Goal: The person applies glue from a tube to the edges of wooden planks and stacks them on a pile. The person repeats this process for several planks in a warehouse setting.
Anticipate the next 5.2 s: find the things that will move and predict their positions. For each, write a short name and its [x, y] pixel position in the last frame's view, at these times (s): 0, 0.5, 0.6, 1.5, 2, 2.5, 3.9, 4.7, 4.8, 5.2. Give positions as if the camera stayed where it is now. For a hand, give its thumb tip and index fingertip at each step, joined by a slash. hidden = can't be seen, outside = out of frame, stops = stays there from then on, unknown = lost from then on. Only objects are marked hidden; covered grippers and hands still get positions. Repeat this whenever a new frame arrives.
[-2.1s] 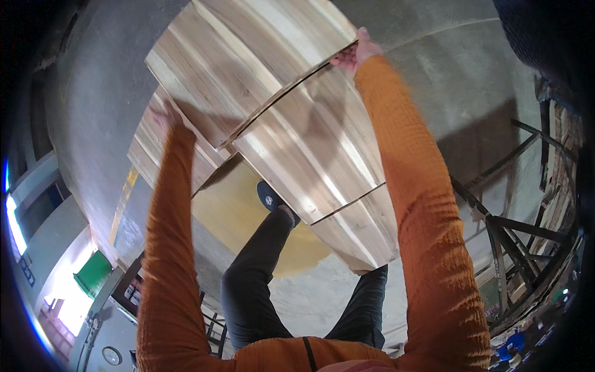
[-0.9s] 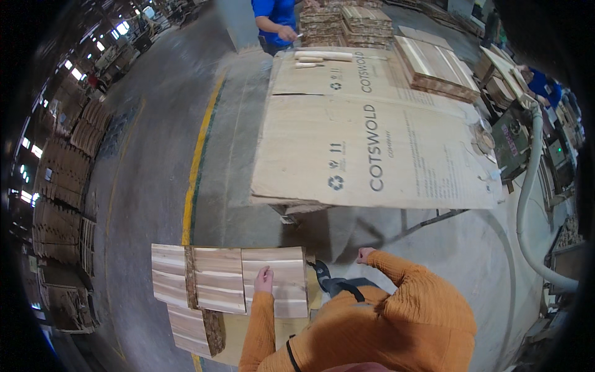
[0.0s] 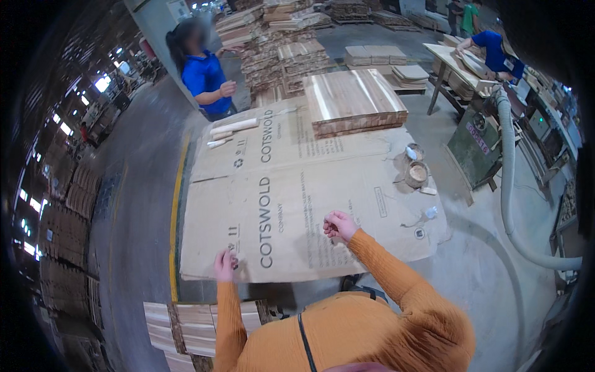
stack of striped wooden planks with chalk marks: [354, 102] [354, 102] [354, 102] [349, 109] [319, 141] [296, 213] [259, 241] [334, 214] [333, 211] [328, 200]
left hand: [228, 253]/[231, 251] [295, 116]/[293, 115] [300, 105]/[298, 103] [297, 98]/[292, 100] [262, 177]/[258, 182] [253, 272]/[258, 268] [194, 280]/[154, 257] [232, 296]/[183, 280] [230, 299]/[181, 280] [243, 305]/[182, 283]
right hand: [325, 217]/[325, 223] [338, 172]/[340, 166] [334, 166]/[339, 158] [340, 145]/[354, 142] [356, 180]/[365, 166] [371, 209]/[361, 203] [341, 148]/[334, 143] [436, 164]/[435, 161] [428, 169]/[428, 166] [418, 172]/[416, 170]

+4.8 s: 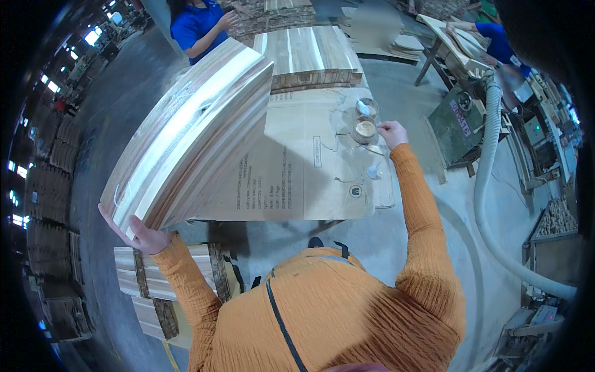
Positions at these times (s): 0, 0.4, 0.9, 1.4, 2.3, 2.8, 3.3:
stack of striped wooden planks with chalk marks: [193, 141] [192, 135] [181, 139] [166, 150] [162, 155] [161, 156] [165, 152]
left hand: [127, 216]/[104, 203] [133, 222]/[104, 205] [124, 205]/[100, 193] [124, 196]/[99, 189] [130, 201]/[101, 193] stops
right hand: [379, 127]/[381, 124] [371, 129]/[370, 128] [343, 93]/[342, 93] [185, 75]/[186, 72] [191, 63]/[185, 63] [193, 108]/[187, 73] [203, 95]/[189, 69]

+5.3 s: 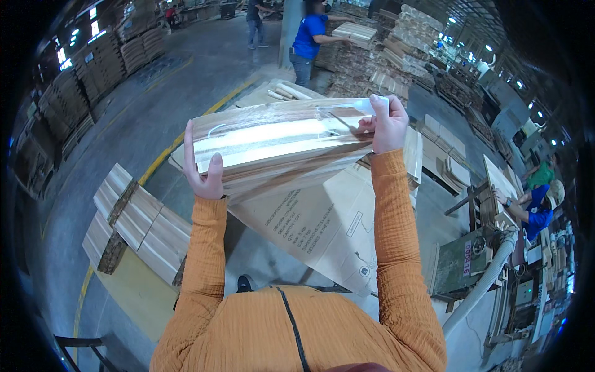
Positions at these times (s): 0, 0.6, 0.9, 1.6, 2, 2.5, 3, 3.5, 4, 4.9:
stack of striped wooden planks with chalk marks: [286, 145] [286, 139] [287, 139] [286, 141] [287, 142] [287, 141] [281, 142] [291, 147] [296, 146] [297, 157]
small white glue bottle: [369, 106] [368, 101] [368, 101] [369, 103] [369, 105] [370, 102] [414, 184] [388, 252] [387, 257] [387, 257]
left hand: [218, 155]/[191, 122] [220, 149]/[191, 117] [220, 150]/[191, 117] [219, 152]/[192, 119] [219, 153]/[191, 118] [218, 151]/[191, 118] [226, 160]/[191, 120] [221, 157]/[188, 121] [215, 166]/[190, 127] [239, 191]/[197, 144]
right hand: [376, 95]/[375, 105] [373, 91]/[373, 102] [373, 91]/[373, 102] [374, 92]/[373, 103] [374, 93]/[373, 104] [378, 92]/[377, 100] [417, 186]/[413, 179] [384, 257]/[389, 253] [402, 253]/[405, 252] [406, 205]/[408, 204]

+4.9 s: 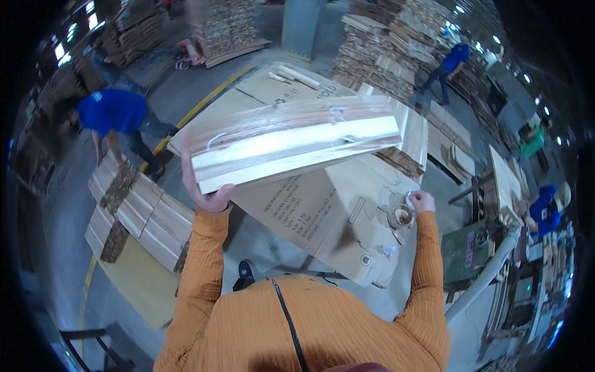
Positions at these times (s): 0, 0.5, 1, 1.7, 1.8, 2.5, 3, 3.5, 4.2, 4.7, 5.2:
stack of striped wooden planks with chalk marks: [296, 144] [267, 125] [261, 124] [264, 126] [264, 127] [264, 129] [276, 127] [288, 113] [284, 112] stops
small white glue bottle: [389, 250] [389, 250] [389, 250] [389, 250] [389, 250] [389, 250] [389, 250] [389, 250] [410, 231] [310, 74] [266, 71]
left hand: [233, 181]/[190, 132] [228, 141]/[190, 106] [234, 141]/[189, 105] [232, 145]/[188, 109] unknown
right hand: [410, 196]/[412, 194] [281, 95]/[279, 94] [229, 103]/[225, 101] [230, 139]/[222, 117] [233, 139]/[225, 116] [227, 140]/[222, 120] [396, 169]/[394, 158] [397, 258]/[406, 250] [404, 233]/[404, 231] [319, 79]/[317, 76] [266, 64]/[271, 70]

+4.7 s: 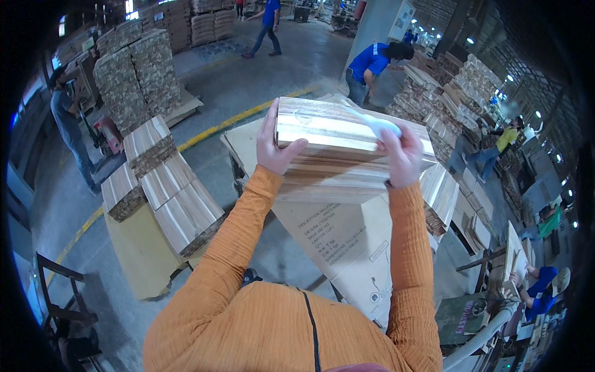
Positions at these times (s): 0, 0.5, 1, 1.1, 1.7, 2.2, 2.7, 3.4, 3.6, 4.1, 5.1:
stack of striped wooden planks with chalk marks: [346, 149] [345, 150] [346, 153] [347, 154] [345, 154] [343, 149] [330, 147] [341, 156] [350, 158] [353, 164] [339, 150]
small white glue bottle: [379, 126] [344, 111] [341, 113] [341, 114] [343, 112] [438, 164] [393, 287] stops
left hand: [307, 141]/[279, 102] [300, 144]/[275, 103] [299, 145]/[274, 103] [300, 146]/[274, 104] [297, 145]/[272, 103] [293, 121]/[273, 92] [264, 114]/[254, 102] [263, 143]/[254, 114] [283, 153]/[266, 113] [286, 173]/[260, 123] [288, 131]/[269, 98]
right hand: [385, 132]/[384, 128] [347, 105]/[347, 111] [343, 108]/[344, 114] [344, 109]/[345, 115] [348, 105]/[348, 112] [435, 174]/[427, 165] [390, 289]/[394, 288] [421, 277]/[423, 274] [427, 259]/[427, 258] [421, 260]/[423, 257] [432, 253]/[438, 255]

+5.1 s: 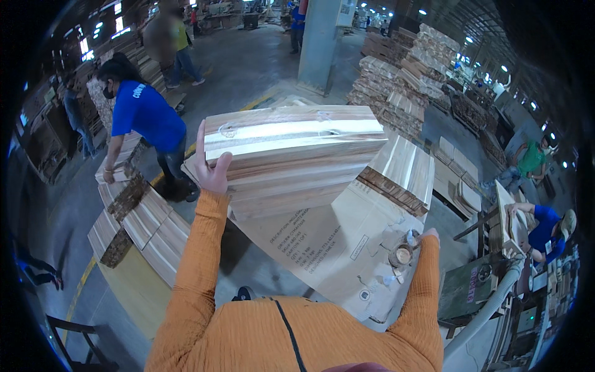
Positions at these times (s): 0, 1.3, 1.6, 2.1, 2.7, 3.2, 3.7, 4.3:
left hand: [231, 150]/[208, 120] [233, 137]/[213, 114] [232, 137]/[211, 113] [227, 139]/[210, 115] [233, 138]/[211, 114] [222, 134]/[208, 114] [231, 138]/[214, 115] [230, 138]/[210, 115]
right hand: [425, 235]/[432, 236] [335, 119]/[338, 121] [334, 118]/[337, 119] [334, 120]/[340, 120] [373, 114]/[374, 115] [434, 218]/[435, 220] [423, 192]/[426, 170] [355, 139]/[330, 118]

